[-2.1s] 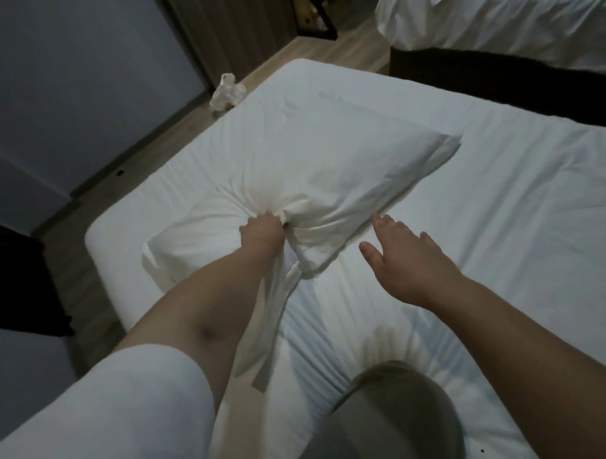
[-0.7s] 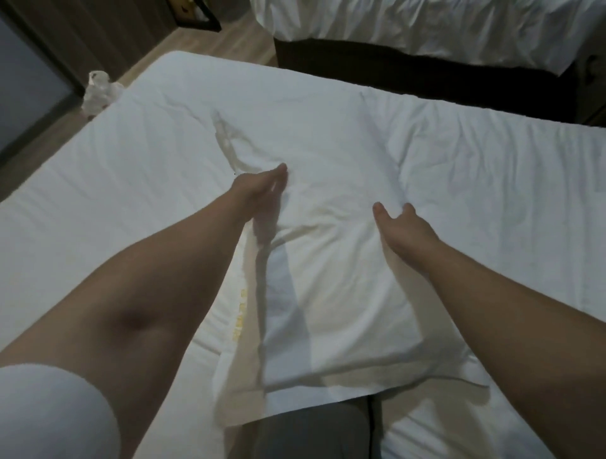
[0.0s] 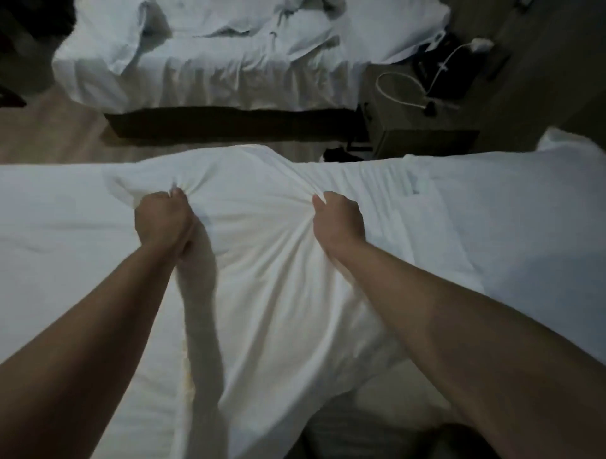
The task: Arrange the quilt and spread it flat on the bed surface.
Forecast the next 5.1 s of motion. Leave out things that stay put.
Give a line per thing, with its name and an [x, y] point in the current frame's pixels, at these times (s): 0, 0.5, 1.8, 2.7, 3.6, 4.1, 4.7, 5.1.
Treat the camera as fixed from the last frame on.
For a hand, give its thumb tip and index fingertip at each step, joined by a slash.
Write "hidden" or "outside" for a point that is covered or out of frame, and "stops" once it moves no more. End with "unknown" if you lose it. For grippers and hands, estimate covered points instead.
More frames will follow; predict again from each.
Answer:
white pillow with gold lettering: [265, 274] [452, 193] outside outside outside outside hidden hidden
left hand: [172, 186]/[170, 210] [441, 18]/[414, 68] outside outside unknown
right hand: [321, 197]/[323, 215] outside outside unknown

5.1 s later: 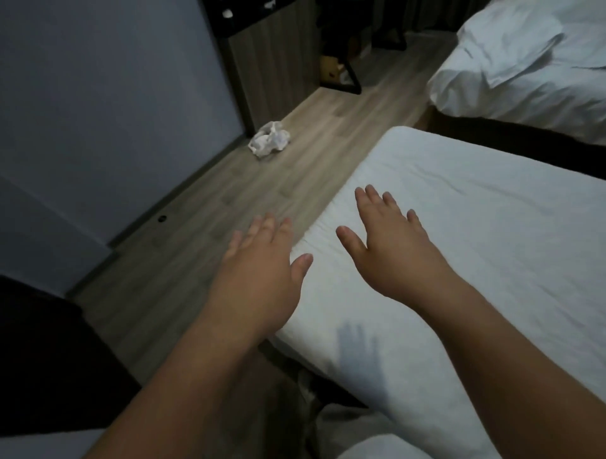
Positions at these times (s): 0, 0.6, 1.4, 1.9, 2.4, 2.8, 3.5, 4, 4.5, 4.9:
white quilt: [540, 33] [540, 33] [540, 33] [540, 33] [540, 33] [540, 33] [540, 33] [540, 33] [540, 33] [518, 28]
left hand: [308, 247]/[288, 205] [157, 136]/[152, 115] [227, 47]/[234, 32] [286, 6]/outside outside outside outside outside/[467, 5] [470, 52]/[485, 52] [481, 48]/[488, 54]
right hand: [342, 223]/[361, 184] [181, 127]/[202, 106] [246, 54]/[266, 42] [299, 3]/outside outside outside outside [476, 7]/[488, 10] [476, 51]/[487, 56] [473, 54]/[485, 57]

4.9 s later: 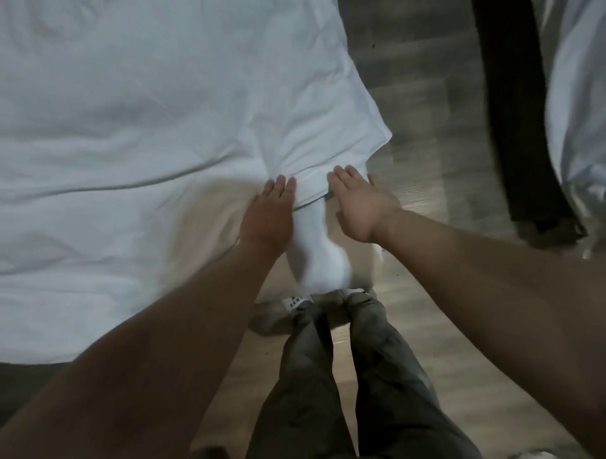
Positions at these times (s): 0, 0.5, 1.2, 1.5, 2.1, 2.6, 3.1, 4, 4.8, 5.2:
white quilt: [170, 123] outside hidden hidden hidden hidden hidden hidden hidden hidden
left hand: [279, 207]/[289, 177] [240, 369]/[262, 310] outside outside outside outside outside outside outside outside
right hand: [345, 204]/[334, 168] [392, 286]/[354, 231] outside outside outside outside outside outside outside outside

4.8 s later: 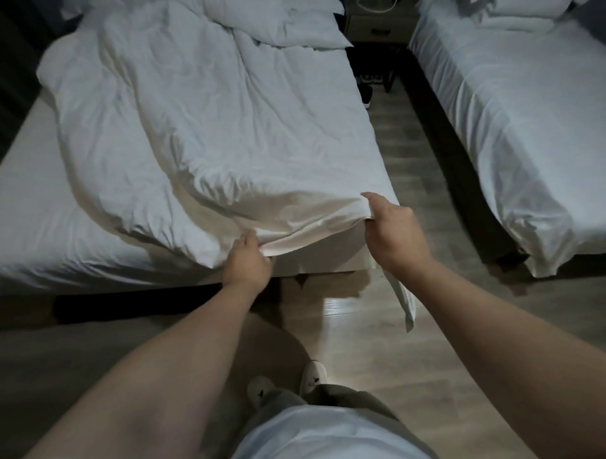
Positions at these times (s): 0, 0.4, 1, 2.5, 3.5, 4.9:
white quilt: [218, 123] [216, 122] [239, 145] [186, 131] [192, 97] [111, 104]
left hand: [265, 254]/[250, 229] [267, 245]/[254, 222] [171, 238]/[180, 218] [146, 240]/[161, 212] [223, 172]/[224, 164] [164, 232]/[182, 231]
right hand: [373, 218]/[359, 194] [382, 216]/[365, 196] [347, 287]/[367, 274] [312, 228]/[312, 234] [236, 233]/[268, 163] [266, 154]/[267, 146]

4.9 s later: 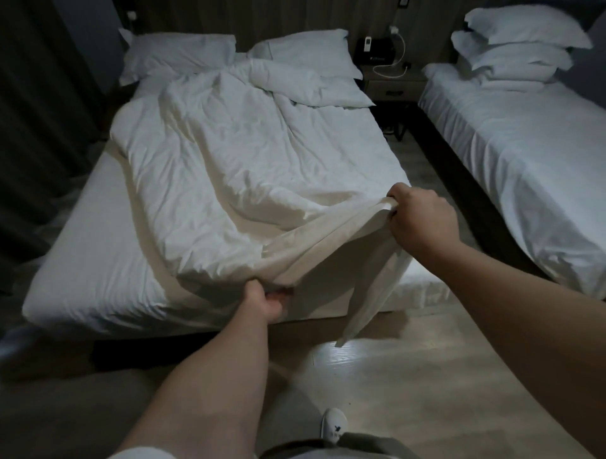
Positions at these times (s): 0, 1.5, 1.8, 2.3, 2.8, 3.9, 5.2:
white quilt: [251, 166] [211, 180] [216, 178] [201, 173] [197, 170] [36, 172] outside
left hand: [266, 275]/[279, 274] [231, 288]/[193, 277] [237, 263]/[179, 264] [83, 221]/[84, 200] [77, 216]/[92, 201] outside outside
right hand: [402, 207]/[397, 200] [248, 238]/[241, 222] [249, 228]/[245, 216] [261, 242]/[257, 228] [123, 241]/[125, 196] [5, 259]/[10, 205] [8, 281]/[24, 254]

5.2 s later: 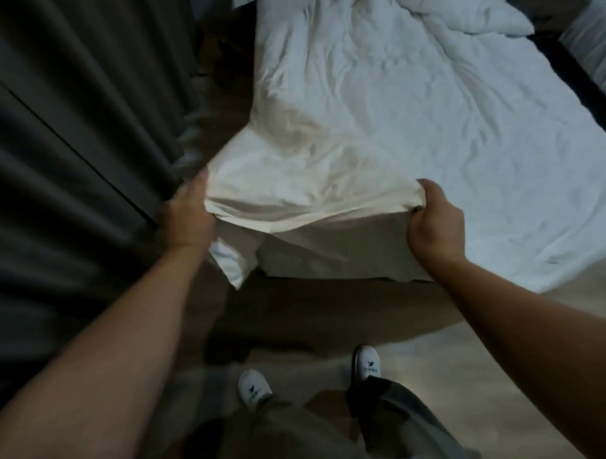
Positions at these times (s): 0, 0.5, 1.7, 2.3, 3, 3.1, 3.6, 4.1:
white quilt: [407, 123] [357, 154] [434, 157] [451, 170] [497, 153] [506, 156] [516, 160] [538, 153]
left hand: [199, 198]/[201, 170] [107, 218]/[125, 180] [319, 268]/[314, 239] [305, 283]/[306, 246] [410, 262]/[408, 237] [407, 262]/[407, 241] [405, 262]/[408, 232] [502, 290]/[493, 267]
right hand: [424, 211]/[421, 183] [247, 296]/[263, 237] [351, 274]/[351, 253] [433, 301]/[426, 276] [451, 269]/[443, 246] [450, 277]/[442, 250] [498, 284]/[495, 250] outside

